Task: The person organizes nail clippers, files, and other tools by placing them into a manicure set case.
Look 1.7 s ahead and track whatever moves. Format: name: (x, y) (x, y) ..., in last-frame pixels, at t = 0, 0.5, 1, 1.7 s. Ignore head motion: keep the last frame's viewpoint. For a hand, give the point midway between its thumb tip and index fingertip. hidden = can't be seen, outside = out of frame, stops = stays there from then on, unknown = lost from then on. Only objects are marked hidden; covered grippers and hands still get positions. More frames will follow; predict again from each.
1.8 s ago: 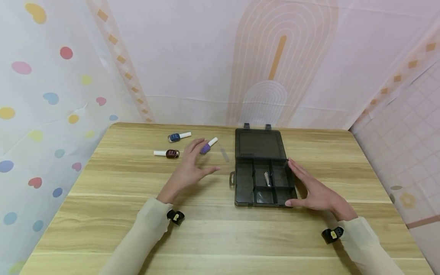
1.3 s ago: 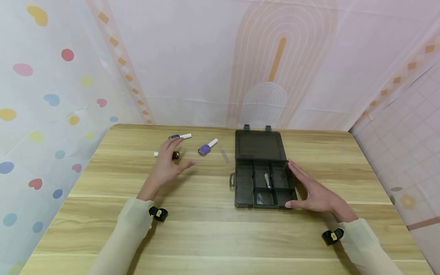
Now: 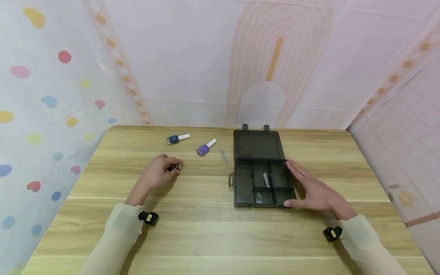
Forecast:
dark red nail polish bottle: (174, 168) (180, 168) (191, 168) (208, 169)
left hand: (171, 166) (179, 163) (187, 163) (204, 164)

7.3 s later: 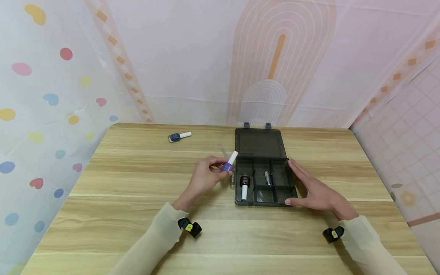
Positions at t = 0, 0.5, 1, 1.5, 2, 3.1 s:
purple nail polish bottle: (230, 163) (236, 168) (241, 184) stops
left hand: (220, 167) (228, 170) (226, 168) (217, 160) (206, 156) (176, 137)

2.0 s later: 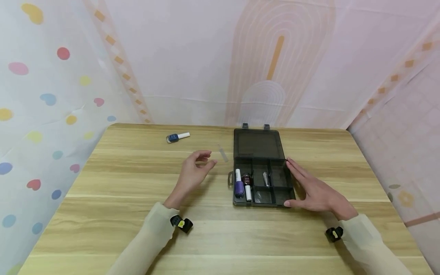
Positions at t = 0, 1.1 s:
left hand: (204, 156) (174, 138)

